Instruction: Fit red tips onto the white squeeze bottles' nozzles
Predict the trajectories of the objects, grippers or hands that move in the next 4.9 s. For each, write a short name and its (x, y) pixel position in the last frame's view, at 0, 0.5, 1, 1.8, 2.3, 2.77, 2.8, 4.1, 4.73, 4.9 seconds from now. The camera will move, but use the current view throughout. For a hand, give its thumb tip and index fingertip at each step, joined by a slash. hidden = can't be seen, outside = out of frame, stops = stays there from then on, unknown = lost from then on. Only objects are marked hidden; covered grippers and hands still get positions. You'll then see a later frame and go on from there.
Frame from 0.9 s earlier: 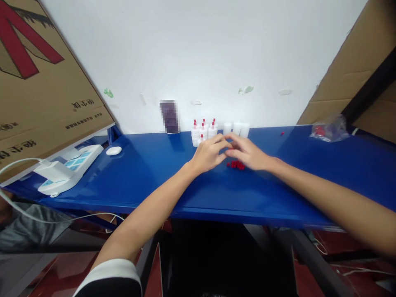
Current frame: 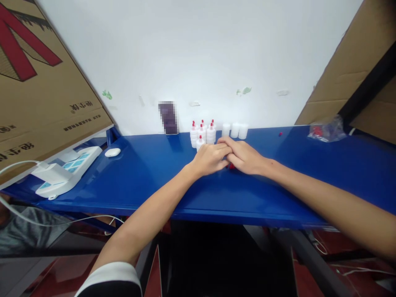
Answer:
white nozzle cap: hidden hidden hidden hidden (245, 130) (246, 129) (245, 130) (238, 140) stops
left hand: (226, 157)/(229, 156) (228, 150)/(229, 152) (197, 123)/(192, 129) (178, 124)/(184, 130) (169, 128)/(165, 134) (170, 128)/(165, 135) (170, 127)/(164, 135) (234, 172)/(225, 166) (222, 148)/(220, 156) (224, 153)/(220, 158)
right hand: (228, 155)/(217, 146) (226, 150)/(221, 144) (252, 131)/(252, 131) (249, 133)/(248, 122) (244, 128)/(244, 128) (242, 128)/(243, 129) (242, 128)/(243, 129) (232, 142)/(233, 145) (232, 143)/(230, 141) (233, 143)/(230, 140)

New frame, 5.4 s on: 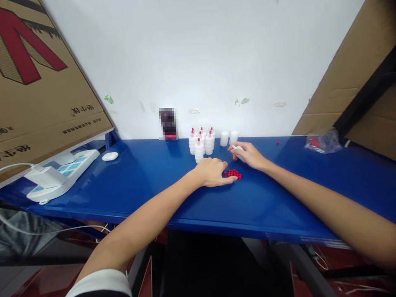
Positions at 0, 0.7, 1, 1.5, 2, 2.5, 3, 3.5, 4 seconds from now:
left hand: (239, 179)/(222, 174) (233, 176)/(224, 176) (233, 176)/(223, 177) (232, 176)/(222, 178) (231, 176)/(219, 179) stops

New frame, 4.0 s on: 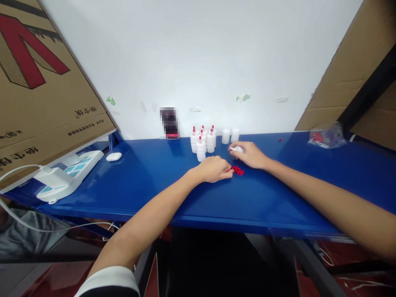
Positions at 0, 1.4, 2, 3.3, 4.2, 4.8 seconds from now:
white nozzle cap: (238, 149) (232, 152) (232, 151) (232, 153) (230, 154) (229, 157)
left hand: (232, 172)/(220, 176) (226, 141)/(215, 156) (230, 143)/(219, 157) (229, 153)/(222, 162) (228, 150)/(219, 159) (225, 152)/(214, 159)
right hand: (231, 152)/(229, 153) (223, 155)/(220, 143) (224, 153)/(218, 146) (225, 156)/(219, 149) (224, 157)/(222, 155) (228, 151)/(226, 153)

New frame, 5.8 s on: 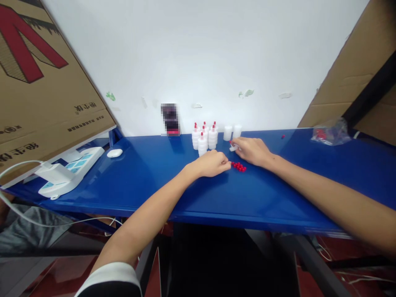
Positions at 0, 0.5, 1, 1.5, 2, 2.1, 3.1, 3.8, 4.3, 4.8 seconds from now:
white nozzle cap: (233, 148) (229, 148) (223, 151) hidden hidden hidden hidden hidden (220, 157) (220, 157)
small red tip: (231, 142) (232, 145) (224, 145) hidden hidden hidden hidden hidden hidden hidden
white nozzle cap: hidden hidden hidden hidden (235, 149) (235, 150) (238, 147) (237, 149) (228, 147) (226, 152)
small red tip: hidden hidden hidden hidden hidden hidden (232, 144) hidden hidden (223, 158)
left hand: (230, 165)/(218, 170) (225, 160)/(215, 166) (223, 152)/(209, 159) (229, 140)/(217, 152) (234, 141)/(221, 156) (235, 144)/(222, 157) (231, 140)/(222, 154) (234, 148)/(230, 157) (223, 135)/(224, 146) (220, 138)/(217, 149)
right hand: (238, 148)/(231, 145) (234, 150)/(230, 147) (230, 155)/(223, 149) (236, 152)/(233, 154) (233, 154)/(227, 147) (232, 154)/(226, 146) (227, 150)/(228, 148) (227, 151)/(230, 145) (225, 149)/(226, 143) (228, 151)/(226, 148)

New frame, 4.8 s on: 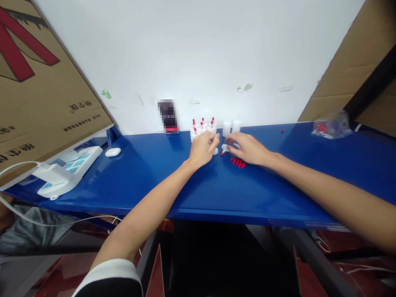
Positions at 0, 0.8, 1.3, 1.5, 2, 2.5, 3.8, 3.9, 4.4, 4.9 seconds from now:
small red tip: (223, 154) (222, 144) hidden hidden hidden (220, 144) stops
white nozzle cap: hidden hidden hidden hidden hidden (250, 140) (244, 128) (241, 132) (235, 137) (236, 144)
left hand: (219, 134)/(216, 146) (217, 128)/(217, 142) (222, 131)/(222, 144) (223, 133)/(221, 146) (226, 134)/(216, 150) (233, 167)/(219, 169) (227, 166)/(217, 170) (230, 162)/(221, 166) (226, 142)/(224, 145) (228, 148)/(226, 150)
right hand: (227, 147)/(225, 144) (224, 141)/(221, 140) (222, 140)/(219, 142) (221, 140)/(219, 143) (237, 135)/(239, 143) (239, 132)/(241, 135) (241, 130)/(242, 132) (234, 136)/(234, 133) (231, 143)/(229, 138) (227, 144)/(231, 150)

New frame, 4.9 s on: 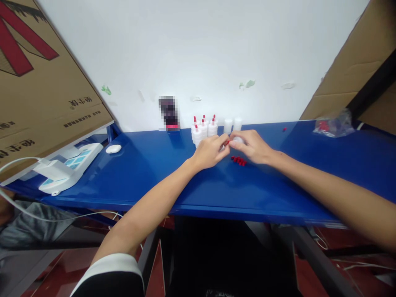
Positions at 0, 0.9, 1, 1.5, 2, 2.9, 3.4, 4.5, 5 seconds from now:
white nozzle cap: (237, 141) (229, 135) (221, 131) (221, 143) hidden hidden (221, 143) (221, 143) hidden
small red tip: (227, 143) (221, 133) (212, 128) hidden hidden hidden (221, 142) hidden hidden
white nozzle cap: hidden hidden hidden (245, 128) (236, 132) (236, 135) (222, 133) (221, 138) (221, 138)
small red tip: hidden hidden hidden hidden hidden hidden hidden (233, 157) (234, 146)
left hand: (229, 146)/(227, 148) (225, 134)/(221, 141) (218, 127)/(211, 137) (223, 136)/(216, 145) (229, 136)/(228, 134) (228, 142)/(234, 139) (220, 129)/(217, 130) (229, 158)/(233, 155) (232, 149)/(233, 145)
right hand: (228, 142)/(232, 148) (232, 133)/(232, 140) (237, 131)/(236, 136) (239, 132)/(235, 126) (233, 136)/(229, 132) (226, 139)/(229, 139) (237, 130)/(244, 139) (235, 131)/(244, 141) (234, 131)/(242, 144)

